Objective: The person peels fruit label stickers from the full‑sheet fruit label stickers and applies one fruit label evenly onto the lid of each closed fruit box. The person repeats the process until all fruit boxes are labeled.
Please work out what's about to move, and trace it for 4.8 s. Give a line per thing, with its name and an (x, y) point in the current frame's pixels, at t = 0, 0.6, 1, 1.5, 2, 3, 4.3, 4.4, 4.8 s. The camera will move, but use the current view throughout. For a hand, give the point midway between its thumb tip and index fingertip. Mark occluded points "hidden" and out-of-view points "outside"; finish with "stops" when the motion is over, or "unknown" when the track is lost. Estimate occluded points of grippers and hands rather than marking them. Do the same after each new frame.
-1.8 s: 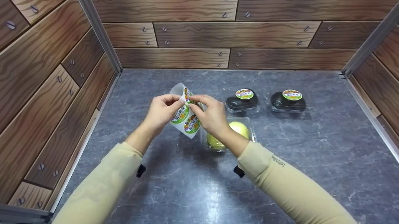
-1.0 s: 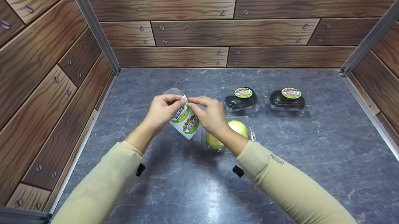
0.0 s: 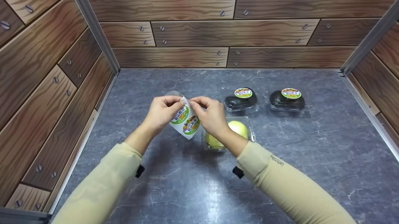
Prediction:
sheet of fruit label stickers: (184, 117) (183, 117) (183, 117) (183, 117) (182, 116) (181, 116) (166, 127) (164, 128) (158, 129)
oval fruit label sticker: (189, 103) (190, 103) (191, 103) (192, 101) (193, 101) (196, 100) (212, 99) (216, 99) (224, 99)
left hand: (192, 106) (191, 107) (189, 109) (185, 110) (181, 111) (177, 113) (161, 125) (159, 127) (151, 131)
right hand: (195, 106) (198, 104) (201, 104) (203, 103) (205, 103) (209, 102) (227, 101) (230, 101) (239, 101)

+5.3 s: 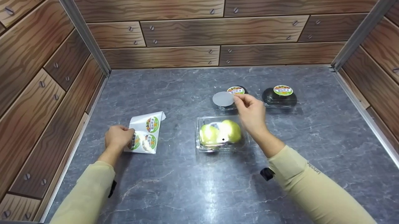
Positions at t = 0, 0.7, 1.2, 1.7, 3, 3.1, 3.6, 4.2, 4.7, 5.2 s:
oval fruit label sticker: (223, 99) (226, 100) (226, 99) (222, 99) (210, 104) (210, 103) (212, 104) (210, 107) (214, 110) (216, 113)
left hand: (139, 134) (136, 133) (144, 116) (191, 105) (212, 108) (212, 108) (211, 110) (210, 108) (215, 111) (217, 113)
right hand: (238, 101) (242, 102) (241, 102) (237, 101) (221, 113) (221, 113) (221, 117) (237, 102) (229, 106) (228, 110)

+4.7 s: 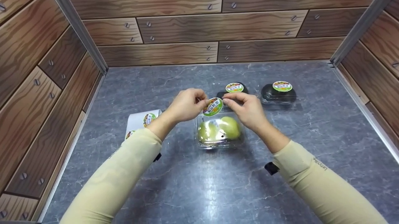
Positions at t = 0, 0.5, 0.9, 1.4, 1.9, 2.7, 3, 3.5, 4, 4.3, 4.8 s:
oval fruit label sticker: (213, 107) (215, 110) (218, 108) (222, 103) (223, 102) (221, 112) (221, 118) (222, 123) stops
left hand: (214, 107) (216, 110) (218, 106) (214, 106) (217, 109) (216, 117) (216, 123) (216, 127) stops
right hand: (228, 103) (227, 106) (230, 106) (236, 103) (237, 103) (235, 113) (236, 119) (236, 123) (236, 125) stops

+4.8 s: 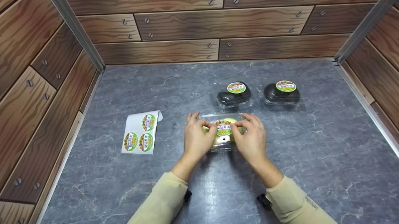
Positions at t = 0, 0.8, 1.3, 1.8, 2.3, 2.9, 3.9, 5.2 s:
left hand: (218, 131) (217, 133) (218, 133) (218, 134) (218, 134) (218, 133) (213, 119) (213, 120)
right hand: (238, 129) (238, 130) (238, 130) (237, 131) (238, 131) (238, 131) (243, 120) (240, 121)

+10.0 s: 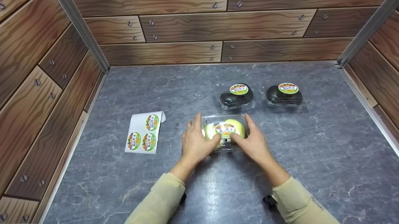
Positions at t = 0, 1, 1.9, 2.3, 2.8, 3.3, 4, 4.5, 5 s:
oval fruit label sticker: (226, 129) (226, 129) (225, 130) (221, 131) (209, 129) (200, 122) (193, 110) (190, 104) (188, 100)
clear plastic box of green pears: (225, 132) (225, 132) (225, 133) (220, 133) (208, 132) (200, 126) (193, 113) (190, 108) (188, 104)
left hand: (214, 126) (212, 124) (211, 132) (208, 133) (196, 130) (188, 124) (181, 110) (179, 104) (178, 100)
right hand: (244, 126) (250, 124) (255, 133) (249, 134) (237, 131) (227, 124) (218, 112) (215, 105) (213, 101)

